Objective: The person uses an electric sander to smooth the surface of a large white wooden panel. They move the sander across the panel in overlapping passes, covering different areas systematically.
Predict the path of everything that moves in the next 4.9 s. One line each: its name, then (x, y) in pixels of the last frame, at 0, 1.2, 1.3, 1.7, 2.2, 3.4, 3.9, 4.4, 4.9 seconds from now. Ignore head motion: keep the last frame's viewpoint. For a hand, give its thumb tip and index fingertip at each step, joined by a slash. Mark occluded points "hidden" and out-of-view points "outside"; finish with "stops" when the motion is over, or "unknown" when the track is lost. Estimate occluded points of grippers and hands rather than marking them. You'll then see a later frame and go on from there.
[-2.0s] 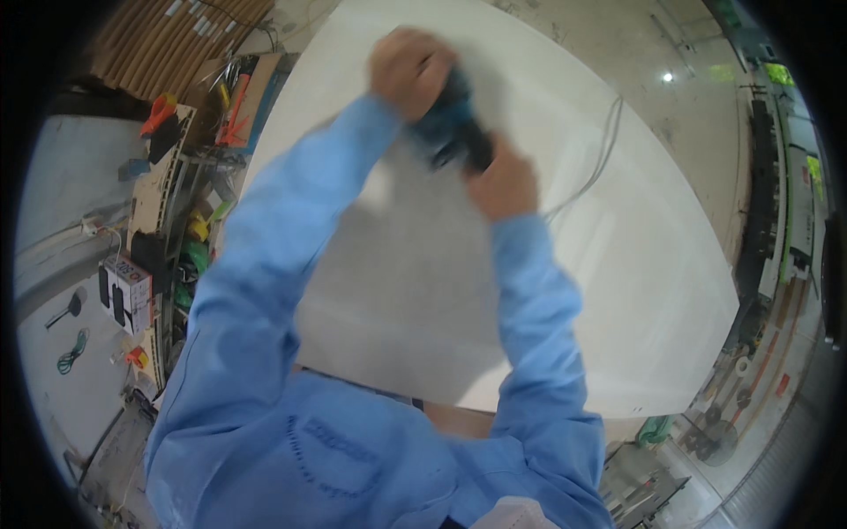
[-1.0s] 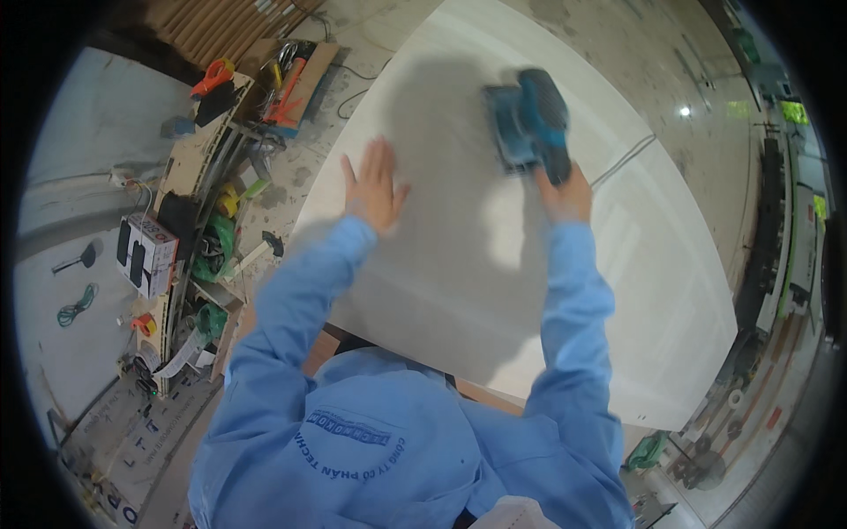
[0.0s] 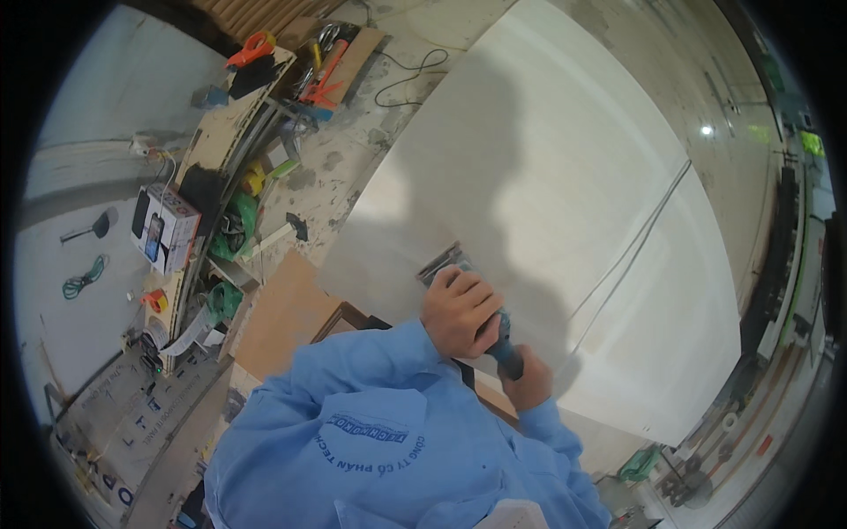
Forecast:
teal electric sander: (474, 307) (433, 250) (395, 296) (452, 144) (433, 197) (550, 28) (584, 22) (601, 66) (567, 31)
left hand: (494, 302)/(498, 290) (423, 219)/(426, 214) (395, 281)/(403, 275) (469, 103)/(472, 108) (449, 146)/(457, 153) (575, 9)/(573, 18) (606, 9)/(602, 17) (636, 66)/(631, 67) (609, 34)/(606, 39)
right hand: (500, 352)/(512, 341) (438, 302)/(454, 291) (423, 351)/(436, 339) (446, 206)/(475, 198) (414, 249)/(442, 247) (529, 48)/(550, 67) (557, 38)/(570, 56) (566, 66)/(572, 82) (513, 28)/(527, 48)

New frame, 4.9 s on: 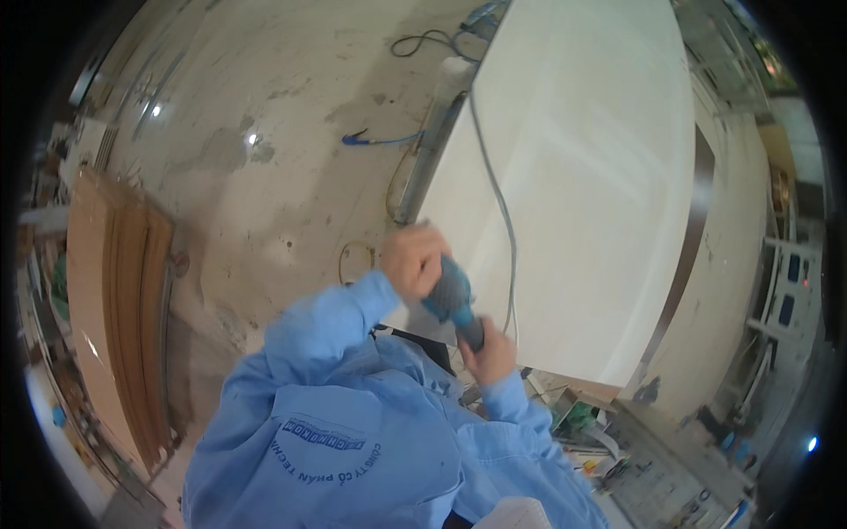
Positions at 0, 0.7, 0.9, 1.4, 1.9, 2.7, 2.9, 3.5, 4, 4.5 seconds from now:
teal electric sander: (446, 291) (545, 242) (512, 248) (504, 161) (533, 279) (539, 234) (598, 226) (617, 38) (569, 110) (512, 104)
grey sander power cord: (502, 205) (455, 219) (376, 237) (419, 195) (442, 178) (345, 118) (372, 88) outside (458, 7) outside
left hand: (442, 253)/(446, 252) (455, 174)/(467, 163) (367, 223)/(362, 219) (424, 139)/(425, 124) (472, 122)/(469, 138) (335, 49)/(329, 52) (329, 30)/(329, 33) outside outside outside
right hand: (461, 336)/(477, 317) (512, 288)/(515, 296) (480, 294)/(486, 304) (478, 203)/(492, 220) (496, 307)/(508, 315) (524, 242)/(517, 256) (597, 227)/(580, 244) (604, 39)/(608, 57) (543, 101)/(538, 124) (479, 88)/(478, 107)

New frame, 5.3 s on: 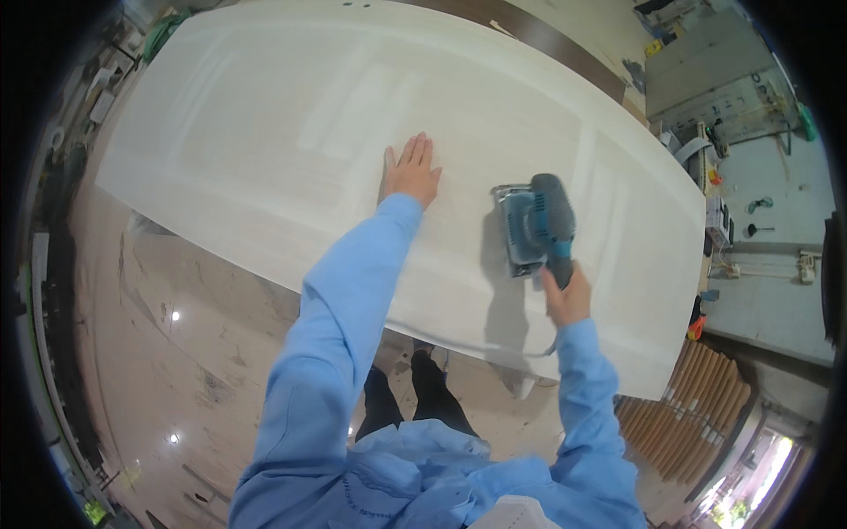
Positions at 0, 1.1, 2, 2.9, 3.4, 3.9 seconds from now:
teal electric sander: (536, 225) (383, 178) (343, 169) (412, 263) (420, 279) (341, 349)
grey sander power cord: (443, 341) (448, 318) (401, 311) (423, 381) (423, 394) (401, 376)
left hand: (438, 172)/(428, 141) (329, 261)/(300, 236) (323, 395)/(327, 396) (321, 369)/(325, 371) (333, 378)/(336, 379) (341, 428)/(348, 429)
right hand: (543, 258)/(555, 258) (402, 210)/(425, 205) (356, 187)/(383, 187) (434, 302)/(448, 305) (435, 327)/(444, 317) (361, 359)/(369, 348)

